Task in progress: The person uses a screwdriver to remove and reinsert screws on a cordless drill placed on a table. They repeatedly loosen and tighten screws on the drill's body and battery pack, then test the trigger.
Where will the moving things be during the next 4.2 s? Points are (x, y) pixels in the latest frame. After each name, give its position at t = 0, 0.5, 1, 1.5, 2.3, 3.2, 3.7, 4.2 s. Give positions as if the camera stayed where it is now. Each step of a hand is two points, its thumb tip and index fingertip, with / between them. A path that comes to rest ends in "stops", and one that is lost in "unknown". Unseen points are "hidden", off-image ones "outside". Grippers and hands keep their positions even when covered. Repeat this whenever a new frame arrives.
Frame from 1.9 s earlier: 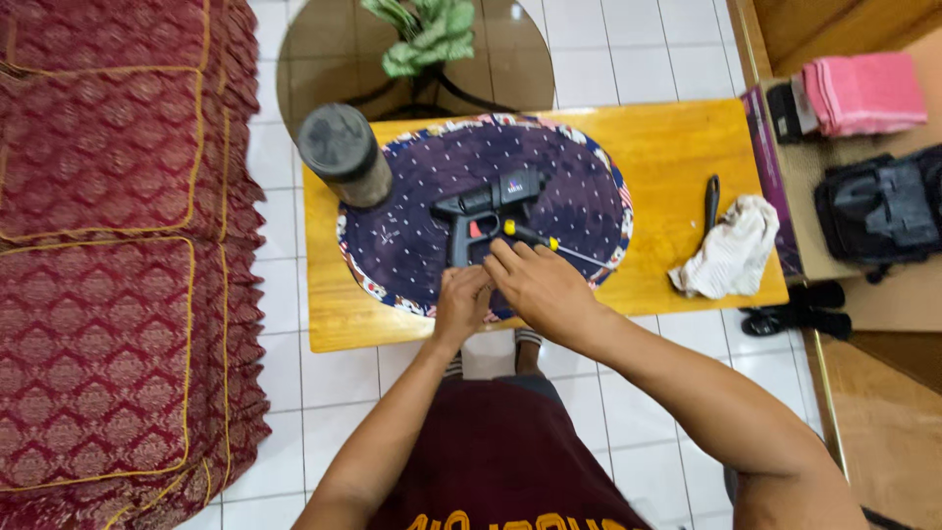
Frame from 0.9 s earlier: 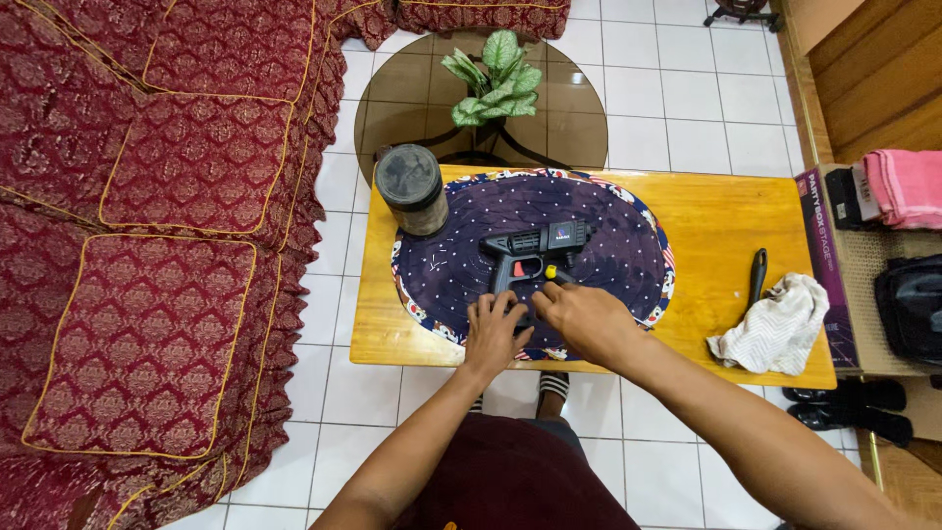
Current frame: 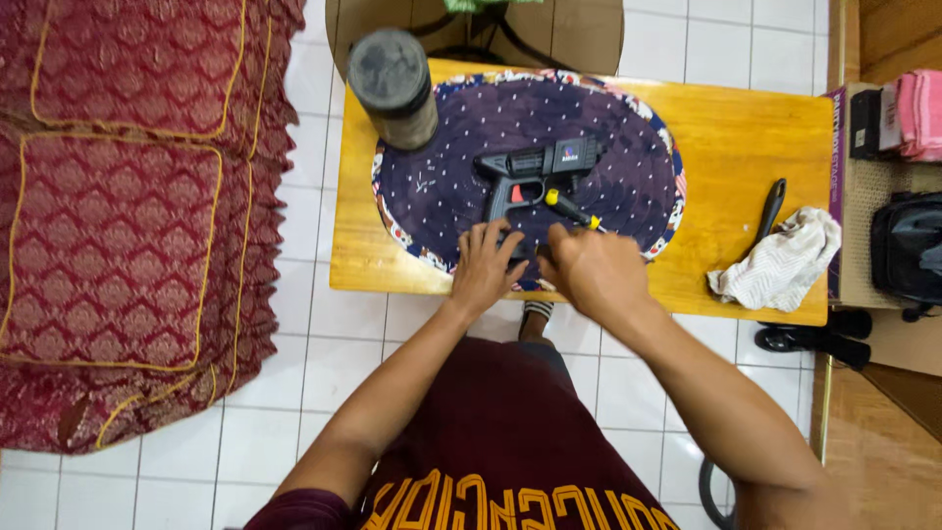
black cordless drill: (524, 168) (523, 174) (537, 176) (537, 176) (537, 176) (537, 176) (537, 176) (545, 180)
yellow and black screwdriver: hidden (572, 212) (622, 231) (625, 214) (619, 219) (605, 221) (633, 220) (611, 250)
left hand: (524, 265)/(520, 236) (518, 275)/(518, 238) (454, 167)/(448, 165) (491, 198)/(490, 195) (489, 208)/(500, 209) (504, 223)/(507, 230) (485, 197)/(490, 201) (524, 224)/(516, 215)
right hand: (540, 260)/(565, 253) (550, 227)/(569, 199) (604, 234)/(628, 218) (621, 214)/(642, 204) (619, 220)/(638, 209) (605, 219)/(626, 211) (635, 217)/(655, 207) (608, 250)/(628, 242)

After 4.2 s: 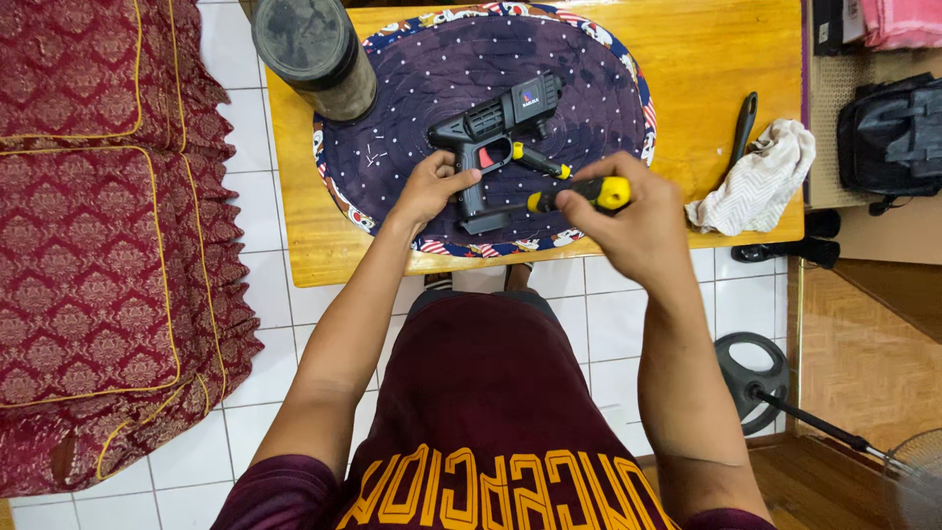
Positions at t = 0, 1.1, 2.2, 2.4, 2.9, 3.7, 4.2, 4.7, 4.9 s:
yellow and black screwdriver: (564, 197) (516, 201) hidden hidden hidden hidden hidden hidden hidden
left hand: (478, 176)/(468, 166) (475, 171)/(467, 164) (472, 166)/(467, 161) (472, 167)/(468, 161) (472, 167)/(468, 160) (467, 167)/(467, 157) (477, 165)/(472, 154) (465, 157)/(459, 146) (468, 158)/(459, 146)
right hand: (561, 198)/(581, 185) (496, 206)/(521, 183) (454, 215)/(468, 180) (467, 223)/(461, 178) (454, 216)/(468, 173) (462, 212)/(468, 188) (472, 233)/(480, 190) (493, 237)/(478, 211) (475, 213)/(485, 184)

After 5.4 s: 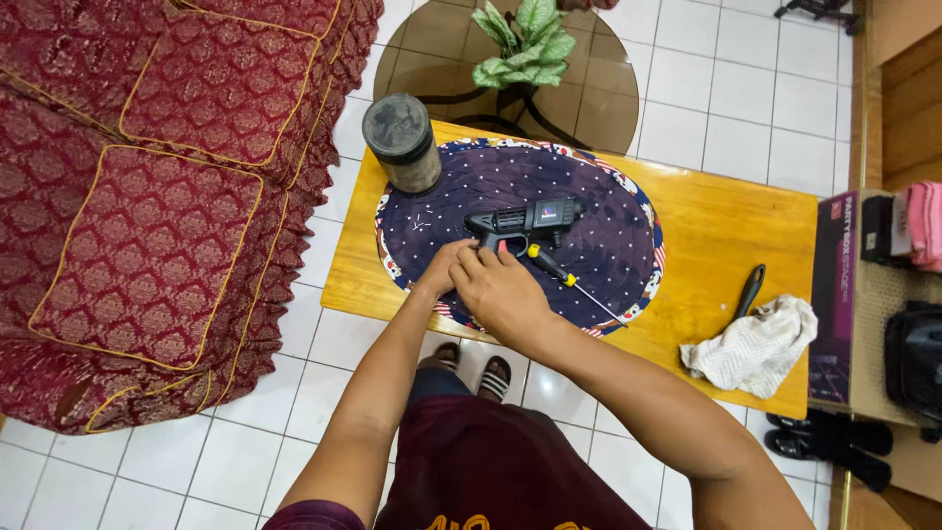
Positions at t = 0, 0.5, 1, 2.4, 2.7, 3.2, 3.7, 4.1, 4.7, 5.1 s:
black cordless drill: (512, 227) (510, 224) (507, 222) (506, 222) (503, 219) (504, 220) (499, 218) (501, 214) (500, 216) (495, 210)
left hand: (476, 256)/(484, 246) (485, 257)/(490, 251) (485, 261)/(489, 247) (492, 261)/(487, 247) (495, 258)/(486, 245) (489, 263)/(490, 245) (494, 258)/(492, 250) (490, 258)/(492, 246) (491, 259)/(488, 252) (481, 259)/(486, 249)
right hand: (477, 293)/(464, 268) (473, 294)/(463, 262) (462, 286)/(479, 277) (479, 300)/(462, 273) (456, 285)/(478, 262) (481, 301)/(463, 269) (457, 278)/(479, 260) (465, 291)/(465, 261) (455, 286)/(477, 261) (460, 296)/(454, 263)

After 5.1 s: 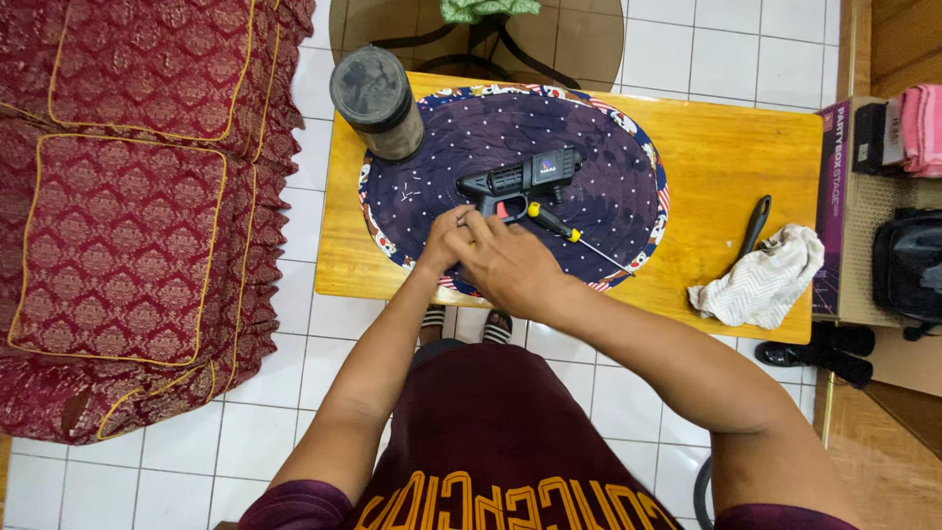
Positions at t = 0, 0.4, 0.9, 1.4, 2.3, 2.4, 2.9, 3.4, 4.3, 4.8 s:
yellow and black screwdriver: hidden hidden hidden hidden hidden hidden hidden (489, 229) (575, 222) (576, 221)
left hand: (481, 225)/(484, 212) (470, 218)/(482, 211) (488, 228)/(484, 218) (487, 227)/(485, 220) (488, 230)/(487, 218) (485, 233)/(485, 215) (493, 225)/(488, 217) (471, 223)/(478, 216) (442, 196)/(441, 189) (451, 199)/(454, 198)
right hand: (474, 281)/(463, 245) (482, 264)/(475, 251) (471, 258)/(486, 251) (478, 263)/(476, 245) (481, 275)/(461, 238) (482, 274)/(463, 244) (466, 267)/(475, 239) (472, 239)/(490, 219) (575, 216)/(595, 212) (585, 217)/(596, 213)

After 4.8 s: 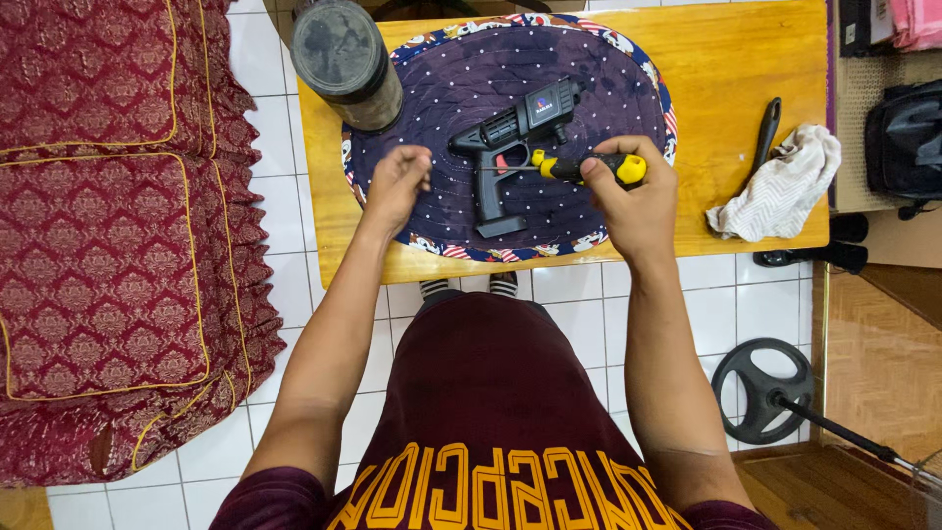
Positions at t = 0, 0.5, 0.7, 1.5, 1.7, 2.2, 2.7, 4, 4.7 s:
black cordless drill: (502, 134) (502, 134) (502, 134) (502, 134) (502, 134) (502, 134) (495, 136) (484, 129) (477, 138)
yellow and black screwdriver: (574, 169) (553, 173) (549, 174) (543, 172) (547, 163) (551, 152) (539, 144) (464, 163) hidden
left hand: (427, 157)/(430, 156) (442, 175)/(454, 184) (444, 176)/(454, 184) (450, 180)/(458, 187) (466, 184)/(474, 189) (456, 178)/(452, 170) (496, 192)/(475, 194) (491, 197)/(472, 195) (493, 197)/(467, 179)
right hand: (585, 163)/(596, 156) (568, 168)/(575, 160) (565, 169)/(572, 160) (550, 175)/(565, 156) (547, 158)/(569, 141) (553, 144)/(577, 131) (537, 138)/(562, 123) (447, 175)/(471, 137) (468, 175)/(436, 130)

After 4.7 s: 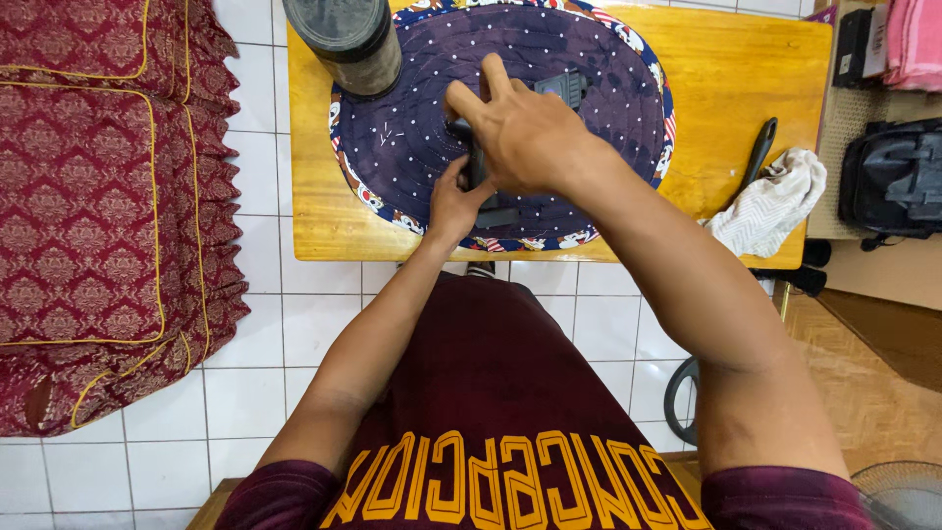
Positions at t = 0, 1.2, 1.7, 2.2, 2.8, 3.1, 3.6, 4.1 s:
black cordless drill: (497, 118) (501, 113) (498, 113) (522, 124) (557, 129) (560, 125) (517, 107) (516, 108)
yellow and black screwdriver: hidden hidden hidden (556, 168) (608, 204) (613, 201) (591, 172) (592, 176)
left hand: (499, 181)/(472, 160) (491, 169)/(482, 151) (495, 168)/(482, 153) (505, 175)/(479, 150) (524, 184)/(500, 156) (518, 189)/(500, 150) (505, 174)/(473, 140) (502, 175)/(473, 141)
right hand: (488, 156)/(461, 105) (485, 150)/(492, 119) (494, 140)/(521, 115) (565, 172)/(583, 155) (624, 217)/(638, 200) (630, 219)/(647, 195) (615, 177)/(618, 165) (616, 185)/(624, 164)

